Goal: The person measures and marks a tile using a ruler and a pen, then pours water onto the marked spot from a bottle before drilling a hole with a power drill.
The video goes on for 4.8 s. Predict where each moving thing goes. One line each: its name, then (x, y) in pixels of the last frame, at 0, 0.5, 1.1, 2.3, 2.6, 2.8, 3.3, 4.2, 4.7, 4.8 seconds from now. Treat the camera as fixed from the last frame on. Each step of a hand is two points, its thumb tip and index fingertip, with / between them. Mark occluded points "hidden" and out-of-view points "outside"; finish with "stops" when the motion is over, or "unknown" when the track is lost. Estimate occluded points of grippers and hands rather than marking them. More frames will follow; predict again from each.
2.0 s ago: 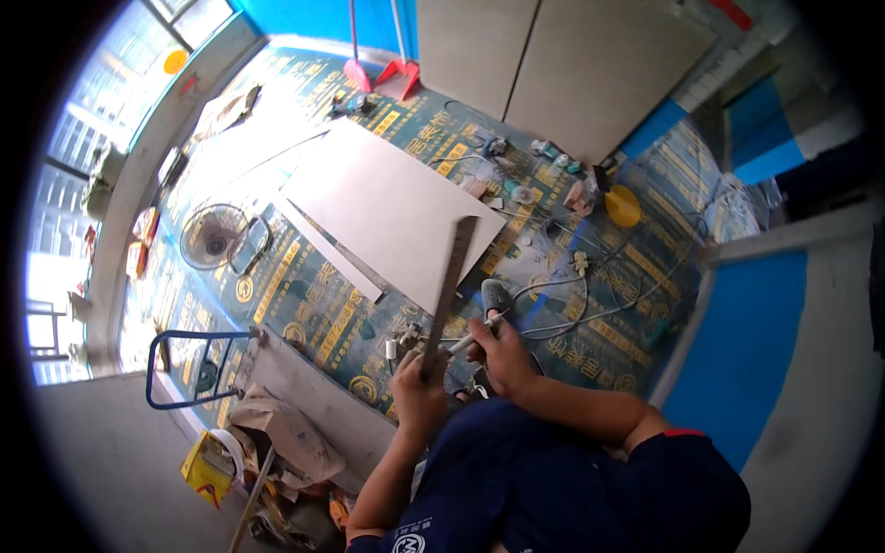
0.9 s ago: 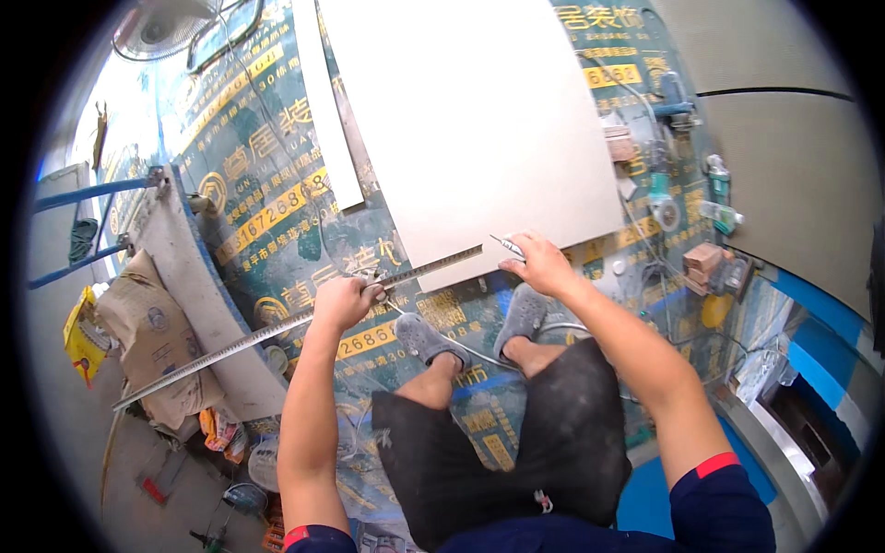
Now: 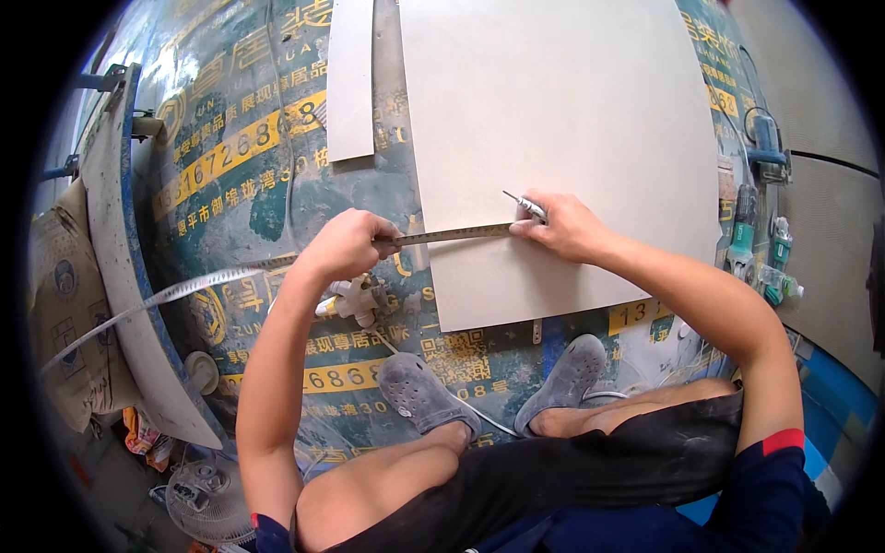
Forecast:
flexible metal ruler strip: (288, 259) (285, 259) (284, 256) (290, 246) (297, 245) (299, 243) (304, 252) (322, 274) (312, 258) (310, 258)
white marker pen: (530, 206) (515, 205) (481, 197) (521, 264) (506, 263) (500, 262) (492, 273) (530, 242) (545, 225) (544, 222)
left hand: (388, 251)/(394, 240) (383, 249)/(387, 240) (411, 237)/(412, 228) (407, 221)/(406, 216) (407, 220)/(407, 214) (405, 220)/(406, 213) (406, 231)/(406, 222) (434, 251)/(434, 245) (409, 236)/(407, 230) (406, 236)/(405, 230)
right hand: (517, 229)/(527, 225) (506, 227)/(519, 214) (473, 221)/(491, 212) (491, 263)/(501, 239) (480, 260)/(491, 244) (475, 259)/(485, 245) (473, 267)/(481, 252) (516, 237)/(512, 231) (544, 219)/(531, 213) (544, 217)/(531, 210)

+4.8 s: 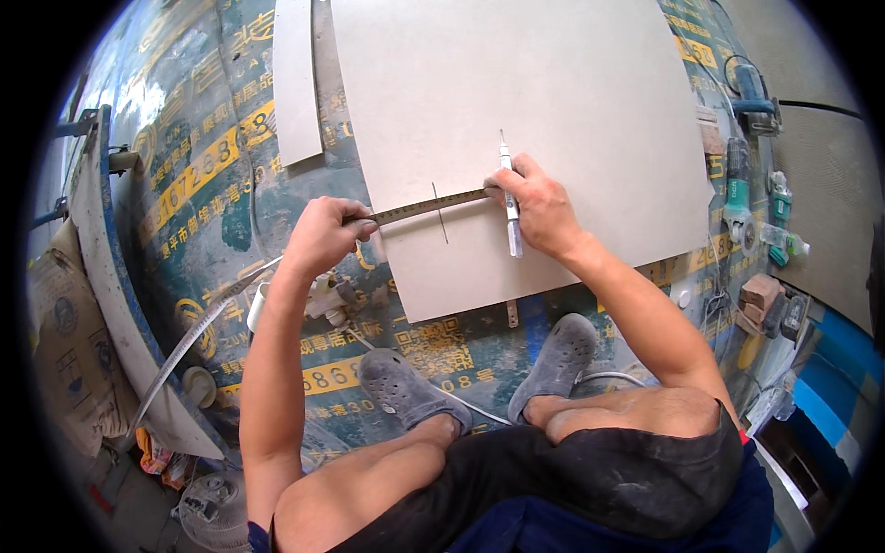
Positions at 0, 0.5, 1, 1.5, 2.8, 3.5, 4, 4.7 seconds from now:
flexible metal ruler strip: (274, 263) (270, 268) (271, 266) (275, 261) (278, 257) (284, 255) (369, 218) (384, 256)
white marker pen: (510, 198) (522, 191) (537, 186) (548, 185) (556, 187) (592, 188) (586, 223) (570, 272)
left hand: (369, 229)/(369, 224) (363, 232)/(371, 219) (362, 229)/(371, 215) (364, 226)/(369, 213) (365, 224)/(369, 211) (372, 221)/(372, 212) (363, 221)/(361, 210) (369, 267)/(370, 258)
right hand: (509, 192)/(494, 186) (511, 185)/(506, 181) (523, 179)/(519, 172) (534, 175)/(531, 167) (542, 179)/(541, 169) (567, 174)/(573, 154) (566, 204)/(564, 188) (553, 258)/(554, 249)

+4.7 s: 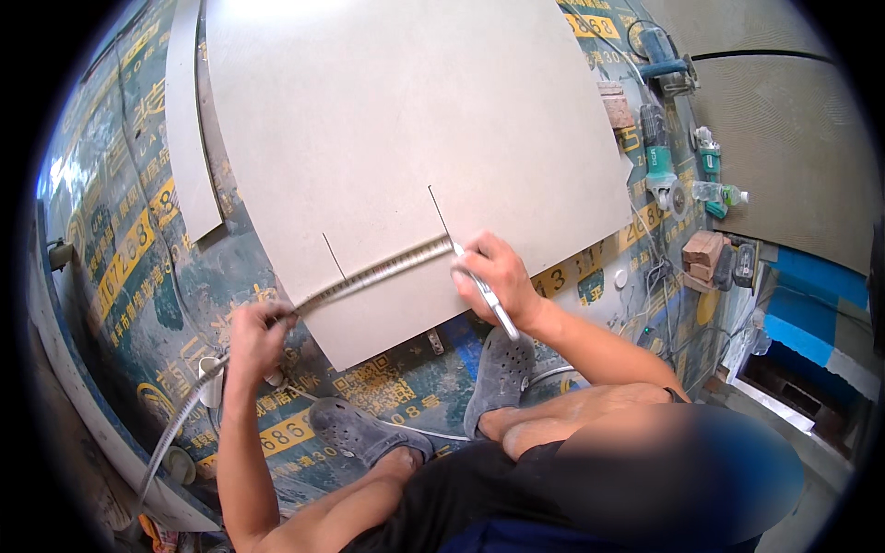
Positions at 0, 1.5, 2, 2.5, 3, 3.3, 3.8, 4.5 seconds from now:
flexible metal ruler strip: (301, 308) (397, 326) (374, 303) (377, 300) (375, 302) (374, 301) (382, 298) (393, 294)
white marker pen: (483, 286) (394, 249) (418, 249) (448, 240) (440, 223) (408, 222) (395, 227) (434, 213)
left hand: (290, 323)/(289, 314) (418, 353)/(420, 349) (393, 329)/(392, 320) (396, 328)/(399, 322) stops
right hand: (461, 276)/(461, 266) (377, 254)/(358, 252) (387, 252)/(376, 247) (413, 245)/(406, 239) (402, 234)/(380, 219) (376, 240)/(369, 231) (365, 250)/(360, 242) (399, 224)/(392, 217)

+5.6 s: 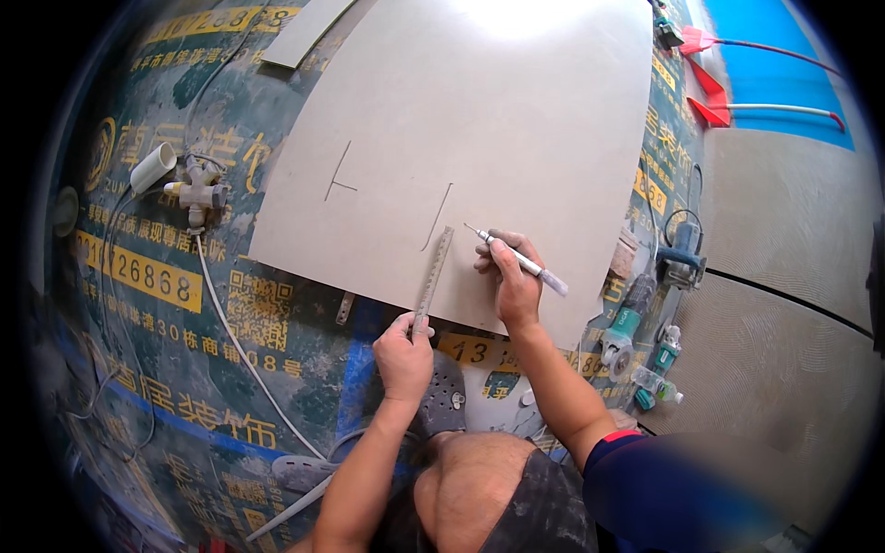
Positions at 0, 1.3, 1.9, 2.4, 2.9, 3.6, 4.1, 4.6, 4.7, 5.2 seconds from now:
flexible metal ruler strip: (430, 286) (451, 292) (468, 326) (399, 362) (248, 407) (169, 380) stops
white marker pen: (519, 259) (520, 258) (515, 238) (448, 327) (503, 239) (319, 365) (275, 368) (222, 376) (217, 375) (262, 374)
translucent pen cap: hidden hidden hidden hidden hidden hidden (271, 418) (235, 390) (234, 391) hidden
left hand: (422, 318)/(423, 323) (442, 324)/(445, 332) (457, 351)/(457, 352) (385, 376)/(384, 376) (216, 474)/(221, 482) (220, 408)/(225, 404) (259, 409)/(268, 444) (236, 392)/(239, 385) (234, 393)/(238, 386) (270, 402)/(275, 381)
right hand: (499, 242)/(490, 235) (494, 246)/(488, 242) (491, 227)/(483, 223) (413, 319)/(412, 305) (468, 225)/(477, 191) (323, 379)/(308, 362) (276, 364)/(270, 346) (208, 355)/(222, 377) (204, 358)/(218, 378) (236, 385)/(254, 398)

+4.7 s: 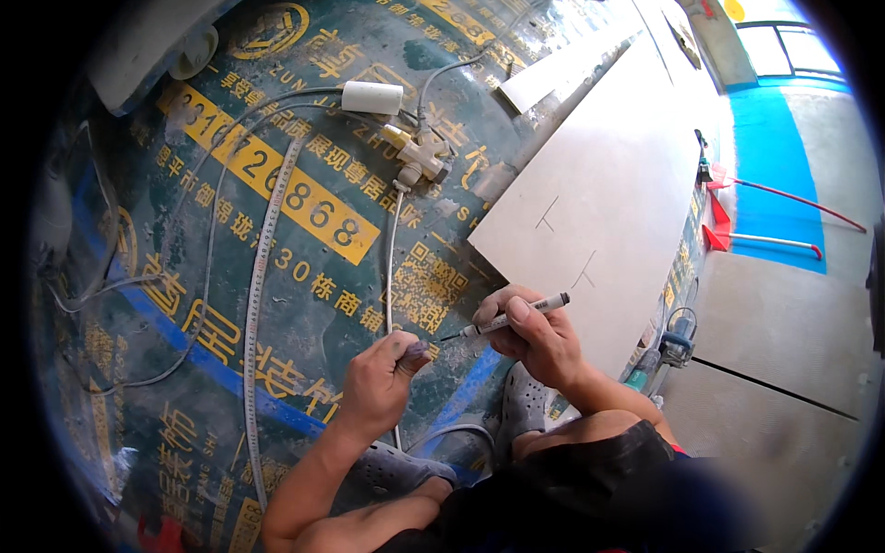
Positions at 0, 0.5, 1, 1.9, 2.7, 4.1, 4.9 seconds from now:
white marker pen: (512, 318) (458, 341) hidden hidden hidden hidden hidden
plastic water bottle with green label: (649, 431) (649, 431) (649, 431) (641, 440) (635, 365) (572, 337) (603, 340)
small rectangular tile offcut: hidden hidden (617, 356) (617, 356) (617, 356) (575, 422) (567, 416)
left hand: (427, 352)/(416, 347) (438, 372)/(443, 354) (424, 326)/(413, 304) (320, 188)/(289, 169) (612, 376)/(596, 347) (524, 371)/(508, 325) (547, 387)/(544, 349)
right hand: (515, 299)/(483, 324) (463, 340)/(450, 360) (559, 348)/(541, 336) (622, 429)/(621, 442) (629, 390)/(622, 376) (570, 436)/(575, 431) (555, 429)/(576, 409)

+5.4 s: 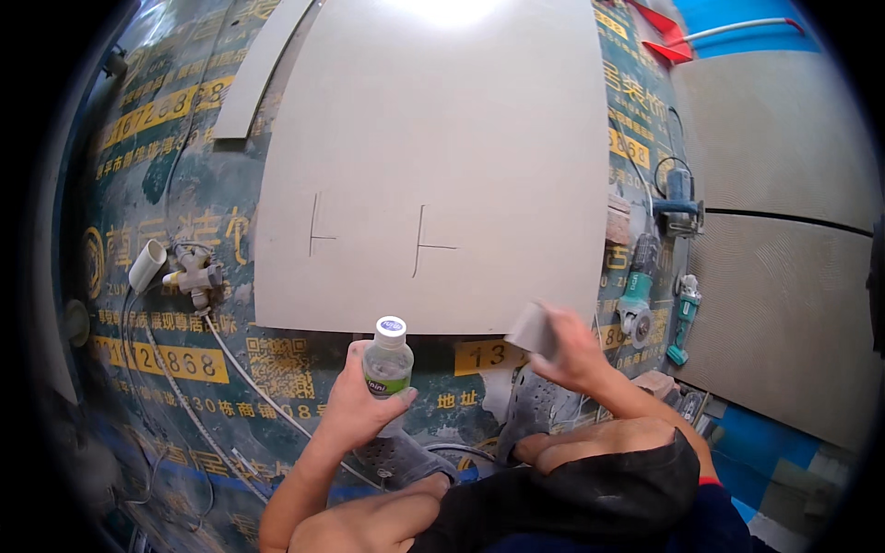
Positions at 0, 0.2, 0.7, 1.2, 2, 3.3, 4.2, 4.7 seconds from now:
plastic water bottle with green label: (387, 366) (402, 374) (431, 369) (464, 352) (547, 265) (502, 253) (523, 253) (530, 254)
small rectangular tile offcut: (531, 329) (447, 301) (442, 304) (509, 265) (533, 287) hidden hidden hidden
left hand: (412, 397)/(379, 351) (427, 396)/(393, 354) (448, 367)/(433, 345) (483, 349)/(469, 325) (518, 286)/(511, 251) (528, 321)/(521, 279) (513, 306)/(523, 266) (505, 300)/(519, 262)
right hand: (535, 357)/(541, 304) (469, 325)/(457, 272) (470, 317)/(451, 277) (537, 281)/(513, 240) (567, 297)/(570, 247) (547, 271)/(524, 228) (565, 272)/(541, 231) (567, 280)/(555, 230)

